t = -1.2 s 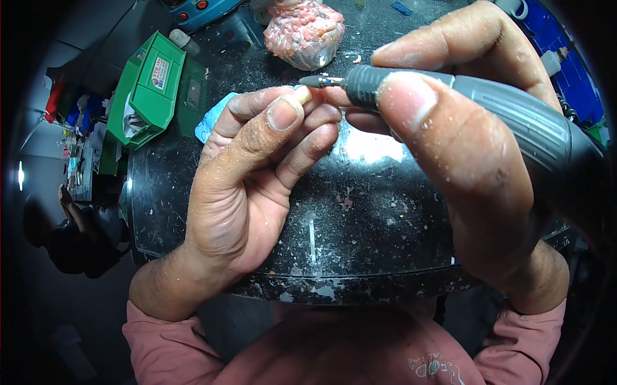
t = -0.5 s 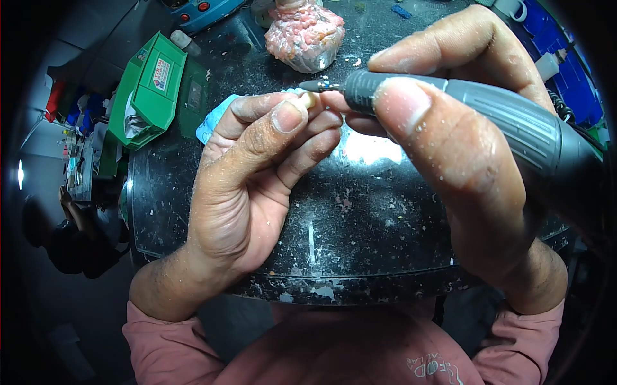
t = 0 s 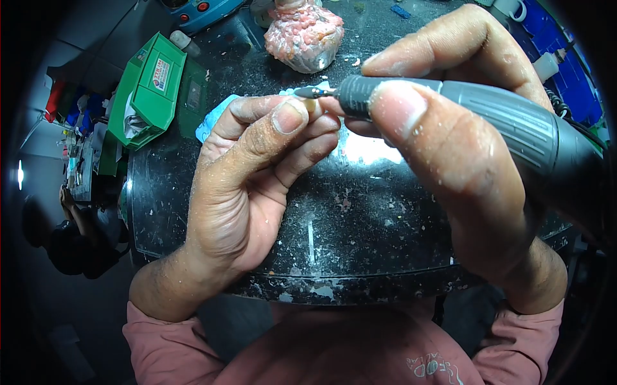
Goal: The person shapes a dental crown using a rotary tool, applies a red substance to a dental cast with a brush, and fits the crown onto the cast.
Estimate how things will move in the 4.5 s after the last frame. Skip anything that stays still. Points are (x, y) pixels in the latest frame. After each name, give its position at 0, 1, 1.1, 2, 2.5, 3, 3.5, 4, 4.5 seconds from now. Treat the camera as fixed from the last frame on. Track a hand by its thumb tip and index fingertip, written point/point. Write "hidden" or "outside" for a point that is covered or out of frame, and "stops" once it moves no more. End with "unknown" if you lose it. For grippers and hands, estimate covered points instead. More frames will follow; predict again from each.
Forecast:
grey rotary tool: (468, 116) (475, 115) (473, 114) (526, 62) (493, 41) (491, 48) (489, 57) stops
small ivory dental crown: (310, 105) (302, 97) (302, 97) (301, 97) (306, 103) (309, 121) (311, 137) (314, 152) (316, 165)
blue horseshoe-shaped dental cast: hidden hidden hidden (312, 114) (312, 114) (312, 114) (312, 114) (298, 124) (306, 133)
right hand: (398, 22)/(372, 19) (393, 8)/(374, 3) (396, 10)/(377, 5) outside (481, 52)/(496, 62) (460, 27)/(477, 20) (341, 116)/(333, 90) (331, 166)/(319, 140) (323, 171)/(307, 145)

